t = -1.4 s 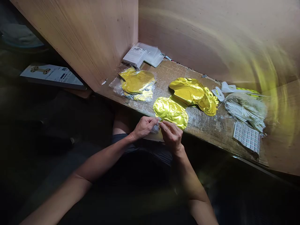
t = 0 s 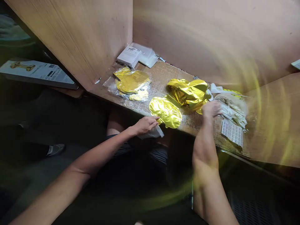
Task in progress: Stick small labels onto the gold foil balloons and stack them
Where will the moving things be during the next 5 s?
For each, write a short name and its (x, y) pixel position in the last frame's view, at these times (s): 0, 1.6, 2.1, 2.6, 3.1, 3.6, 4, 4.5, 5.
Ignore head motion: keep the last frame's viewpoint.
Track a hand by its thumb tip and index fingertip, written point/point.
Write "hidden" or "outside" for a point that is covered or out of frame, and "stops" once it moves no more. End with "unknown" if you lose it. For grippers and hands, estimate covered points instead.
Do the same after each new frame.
white label sheet: (154, 132) hidden hidden (159, 129) (167, 114) (147, 144) (153, 143) (154, 144) (153, 146)
left hand: (201, 126)/(202, 128) (194, 129)/(195, 128) (194, 128)/(194, 128) (197, 129)/(201, 128) (191, 120)/(193, 117) (196, 135)/(197, 132) (197, 135)/(198, 136) (199, 136)/(193, 138) (198, 138)/(194, 140)
right hand: (240, 98)/(238, 112) (206, 120)/(209, 124) (208, 119)/(210, 121) (241, 98)/(234, 107) (223, 119)/(222, 120) (201, 141)/(201, 136) (203, 129)/(202, 129) (202, 129)/(201, 133) (201, 132)/(200, 135)

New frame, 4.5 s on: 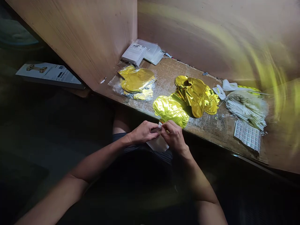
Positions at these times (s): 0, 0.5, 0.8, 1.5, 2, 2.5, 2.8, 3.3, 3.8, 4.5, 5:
white label sheet: (158, 142) (157, 144) (153, 144) (150, 139) (150, 138) (157, 138) (159, 139) (158, 142) (154, 137) (154, 139) (159, 129)
left hand: (203, 135)/(197, 137) (202, 138)/(198, 139) (197, 138)/(198, 136) (193, 131)/(203, 116) (193, 132)/(203, 116) (198, 132)/(203, 114) (201, 131)/(200, 110) (198, 133)/(203, 112) (195, 130)/(204, 110) (195, 133)/(205, 119) (198, 126)/(199, 107)
right hand: (206, 128)/(206, 132) (206, 131)/(204, 134) (214, 123)/(215, 126) (210, 122)/(211, 124) (212, 119)/(213, 120) (253, 97)/(251, 99) (205, 128)/(205, 128) (212, 124)/(211, 127) (211, 120)/(210, 123) (213, 119)/(215, 122) (242, 107)/(240, 107)

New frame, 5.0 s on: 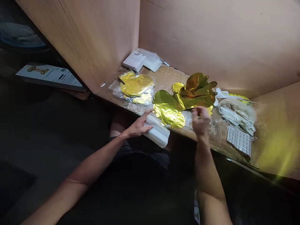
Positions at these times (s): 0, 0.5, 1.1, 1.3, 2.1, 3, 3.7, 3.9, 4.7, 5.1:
white label sheet: (157, 132) (155, 138) (153, 144) (152, 141) (152, 133) (151, 139) hidden hidden hidden (138, 135)
stack of bone-shaped gold foil balloons: (182, 103) (180, 103) (180, 103) (180, 103) (180, 103) (180, 103) (179, 104) (178, 105) stops
left hand: (196, 130)/(197, 112) (197, 135)/(199, 114) (197, 135)/(194, 114) (199, 137)/(194, 115) (192, 135)/(189, 113) (193, 136)/(194, 112) (188, 128)/(199, 120) (188, 128)/(200, 120) (184, 128)/(194, 123) (182, 128)/(192, 123)
right hand: (237, 112)/(235, 112) (205, 131)/(205, 135) (202, 133)/(202, 135) (203, 132)/(201, 133) (207, 130)/(208, 122) (204, 129)/(203, 132) (202, 109)/(204, 105) (199, 112)/(201, 109) unknown

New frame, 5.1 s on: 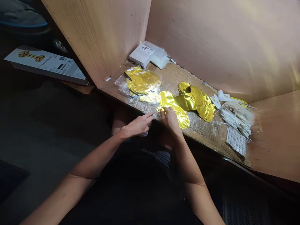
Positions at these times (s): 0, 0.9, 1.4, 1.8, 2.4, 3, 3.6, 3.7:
white label sheet: (144, 132) (161, 124) (163, 128) (158, 134) (158, 135) (156, 142) (136, 138) (141, 136)
stack of bone-shaped gold foil balloons: (184, 103) (192, 99) (192, 99) (192, 99) (192, 99) (192, 99) (189, 100) (189, 100)
left hand: (189, 126)/(198, 122) (203, 127)/(208, 117) (206, 138)/(206, 131) (208, 138)/(204, 137) (207, 138)/(206, 137) (201, 148)/(212, 130) (195, 136)/(209, 119) (197, 135)/(211, 119)
right hand: (206, 112)/(206, 111) (246, 111)/(243, 109) (216, 129)/(218, 123) (211, 133)/(209, 134) (220, 129)/(218, 131) (214, 133)/(211, 131) (218, 116)/(220, 120) (218, 118)/(221, 121)

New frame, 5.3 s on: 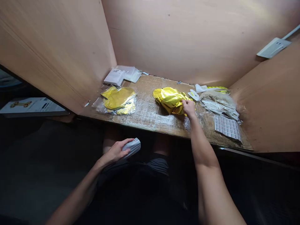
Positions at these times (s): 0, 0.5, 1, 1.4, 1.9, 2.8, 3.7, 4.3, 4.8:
white label sheet: (131, 148) (128, 148) (120, 152) (112, 155) (111, 159) (111, 163) stops
stack of bone-shaped gold foil balloons: (172, 101) (171, 100) (158, 113) (159, 117) (157, 119) (159, 119) (159, 119) (156, 120) (157, 120)
right hand: (225, 102)/(226, 108) (219, 102)/(217, 102) (204, 120)/(205, 122) (210, 108)/(209, 107) (203, 116)/(205, 119) (213, 107)/(216, 109) (215, 106)/(219, 105) (203, 112)/(202, 105) (216, 106)/(215, 109)

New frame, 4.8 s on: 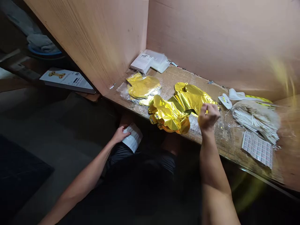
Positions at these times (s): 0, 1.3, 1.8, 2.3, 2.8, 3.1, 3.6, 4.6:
right hand: (246, 109)/(242, 111) (246, 106)/(245, 104) (240, 108)/(239, 109) (217, 127)/(215, 123) (244, 107)/(242, 107) (213, 135)/(213, 133) (243, 107)/(242, 107) (213, 136)/(211, 134)

